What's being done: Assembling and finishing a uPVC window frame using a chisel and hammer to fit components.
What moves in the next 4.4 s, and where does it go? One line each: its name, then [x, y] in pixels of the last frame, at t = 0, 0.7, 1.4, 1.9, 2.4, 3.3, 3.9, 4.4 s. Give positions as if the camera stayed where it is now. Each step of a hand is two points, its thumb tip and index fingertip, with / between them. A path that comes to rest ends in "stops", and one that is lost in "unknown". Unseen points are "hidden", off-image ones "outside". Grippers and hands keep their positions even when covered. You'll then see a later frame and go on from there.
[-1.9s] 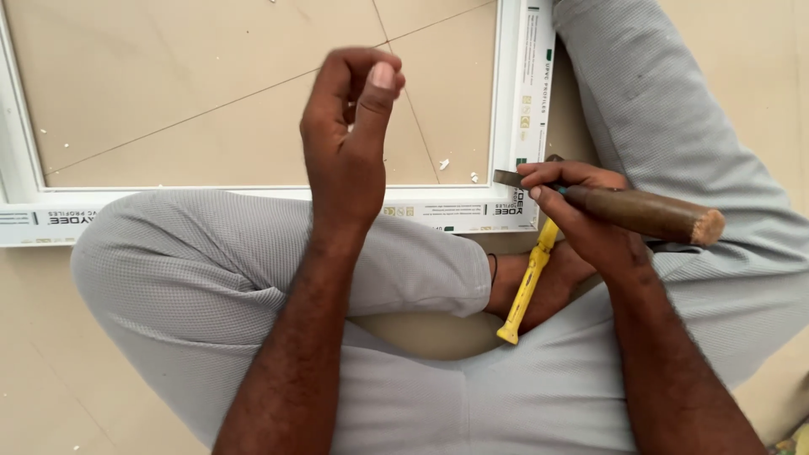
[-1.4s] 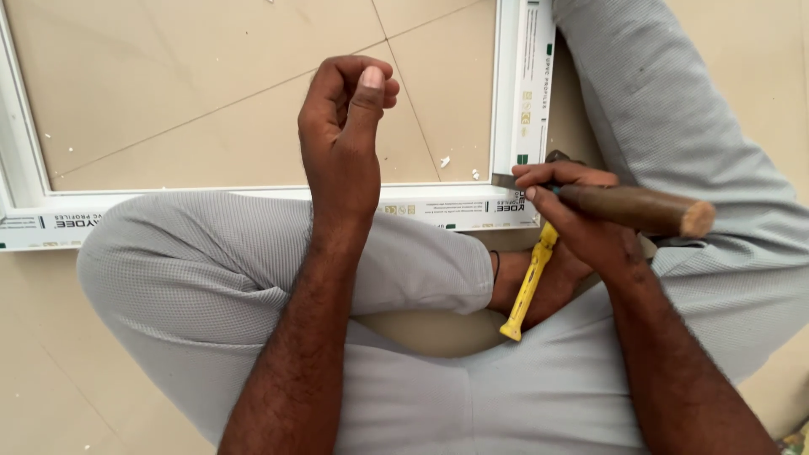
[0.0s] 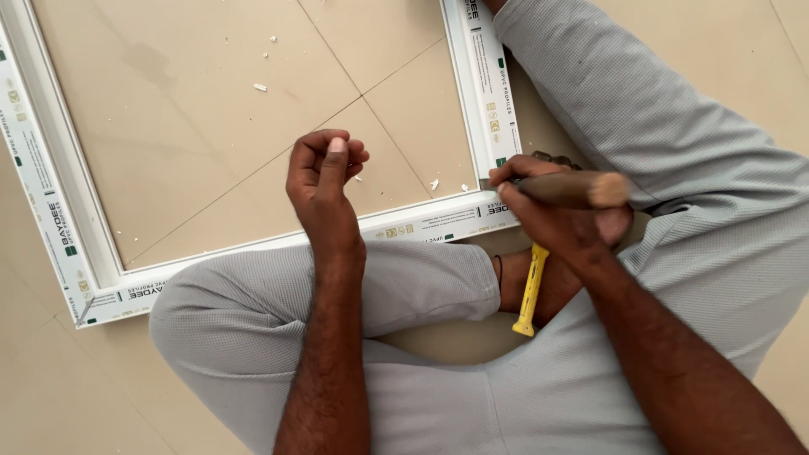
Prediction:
chisel with wooden handle: [556, 188] [386, 200] [578, 181] [571, 184] [558, 175] [593, 182] [553, 189] [580, 179]
left hand: [335, 140]/[344, 138] [408, 171]/[406, 186] [697, 174]/[658, 160] [684, 184]/[645, 174] [604, 173]/[576, 166] [359, 173]/[332, 148] [368, 165]/[360, 152] [370, 168]/[364, 157]
right hand: [501, 188]/[494, 183] [449, 194]/[459, 202] [503, 187]/[497, 178] [504, 181]/[500, 176] [484, 184]/[482, 179] [521, 175]/[511, 163] [500, 180]/[494, 173] [512, 177]/[505, 167]

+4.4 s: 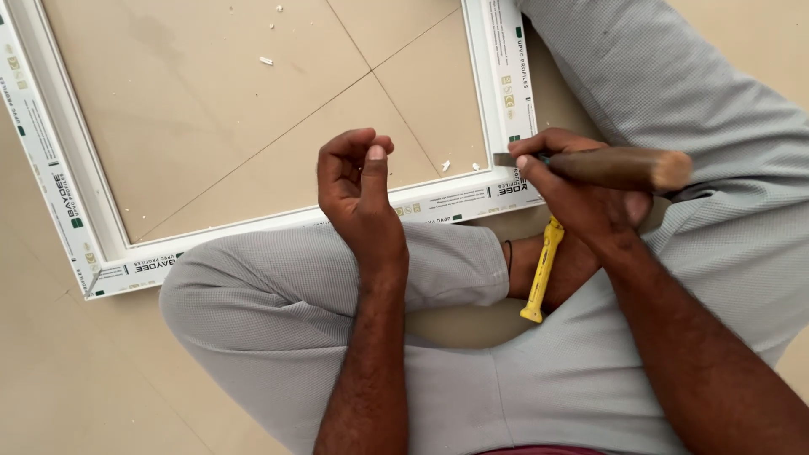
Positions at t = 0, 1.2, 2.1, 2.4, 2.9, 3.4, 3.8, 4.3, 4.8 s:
chisel with wooden handle: [592, 166] [532, 226] [533, 221] [534, 215] [618, 134] [592, 165] [556, 176] [495, 190] [572, 186]
left hand: [371, 150]/[365, 138] [640, 275]/[603, 270] [634, 249]/[589, 265] [593, 239]/[559, 213] [292, 154]/[305, 142] [339, 148]/[346, 139] [489, 211]/[460, 138] [517, 177]/[492, 169] [699, 203]/[658, 190]
right hand: [521, 161]/[514, 152] [500, 202]/[495, 182] [487, 208]/[491, 185] [491, 189]/[496, 177] [541, 139]/[536, 134] [522, 179]/[516, 172] [501, 181]/[496, 170] [468, 193]/[475, 183] [506, 180]/[510, 170]

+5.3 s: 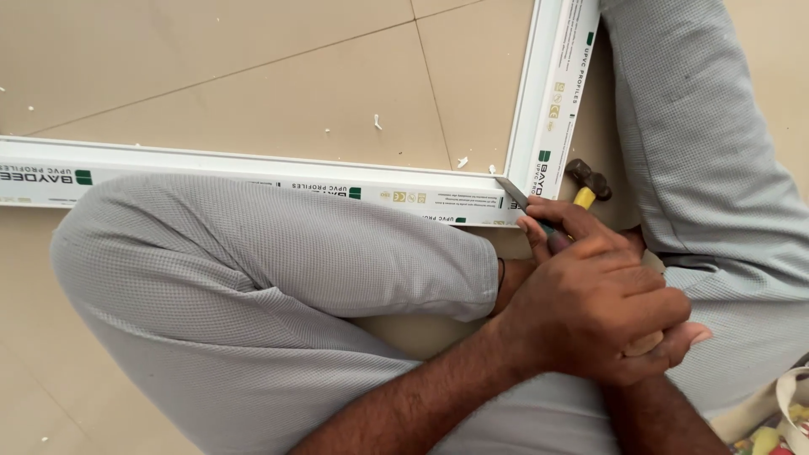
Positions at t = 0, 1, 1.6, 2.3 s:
chisel with wooden handle: [575, 262] [643, 216] [634, 212] [773, 279]
left hand: [705, 337]/[651, 321] [415, 78]/[421, 78] [413, 82]/[418, 81] [525, 164]/[522, 143]
right hand: [521, 225]/[530, 208] [568, 199]/[563, 190] [564, 196]/[559, 186] [703, 206]/[716, 194]

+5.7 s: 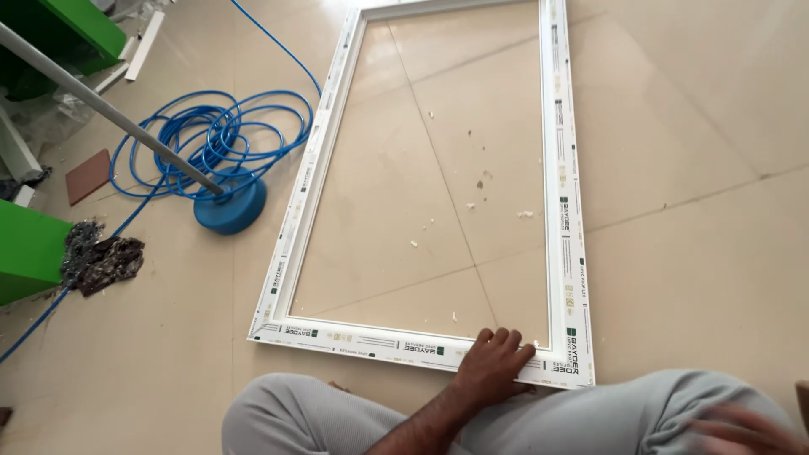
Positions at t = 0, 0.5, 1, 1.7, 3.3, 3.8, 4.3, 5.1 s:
white uPVC window frame: [411, 348] [484, 305] [593, 267] [441, 299] hidden [441, 447] [486, 365] [533, 363]
left hand: [529, 396]/[528, 353] [652, 325]/[633, 285] outside [169, 350]/[205, 275] [204, 373]/[181, 308] [171, 257]/[138, 200] [331, 253]/[295, 228] [372, 268]/[354, 267]

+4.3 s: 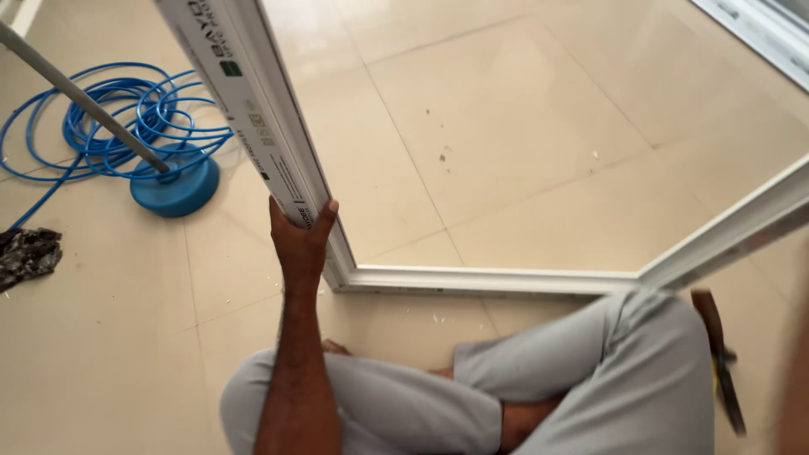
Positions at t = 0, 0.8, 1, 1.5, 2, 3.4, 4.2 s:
white uPVC window frame: [493, 281] [505, 303] [502, 312] [506, 316] [472, 330] [472, 330] [348, 351]
left hand: [333, 200]/[288, 182] [354, 230]/[333, 232] [352, 241]/[331, 247] [356, 248]/[332, 253] [338, 250]/[320, 228] [327, 361]/[324, 342] [304, 361]/[310, 346]
right hand: [758, 187]/outside [614, 203]/[624, 205] [602, 211]/[615, 215] [605, 219]/[634, 210] [638, 248]/[650, 246] [525, 426]/[537, 432] [308, 223]/[322, 203]

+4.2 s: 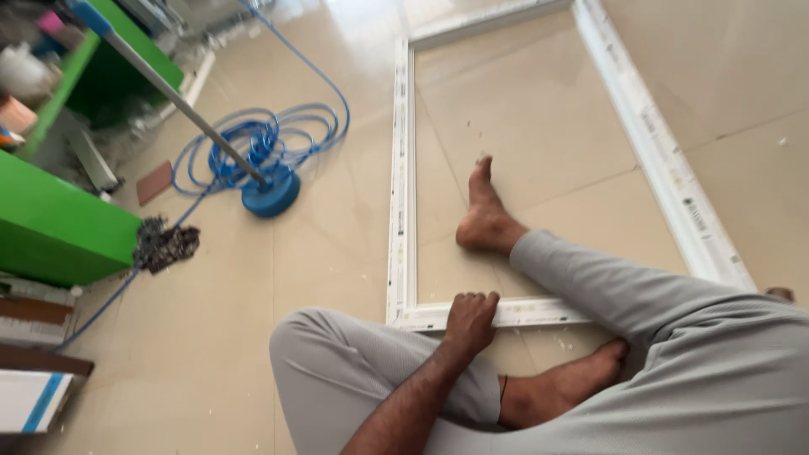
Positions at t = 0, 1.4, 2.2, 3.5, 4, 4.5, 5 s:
chisel with wooden handle: hidden [406, 268] [484, 304] [502, 309] [501, 317] [496, 313] [490, 313]
hammer with yellow handle: hidden [516, 377] [539, 372] [576, 324] [568, 322] [602, 334] [621, 361]
white uPVC window frame: [531, 311] [445, 321] stops
left hand: [485, 324]/[489, 307] [362, 240]/[386, 237] [539, 292]/[522, 286] [544, 297]/[542, 276] [539, 299]/[531, 294] [534, 295]/[527, 288] [529, 298]/[516, 291]
right hand: [472, 181]/[480, 165] [477, 351]/[484, 323] [523, 364]/[523, 368] [571, 322]/[574, 307] [562, 321]/[563, 307] [602, 335]/[597, 329] [611, 361]/[606, 379]

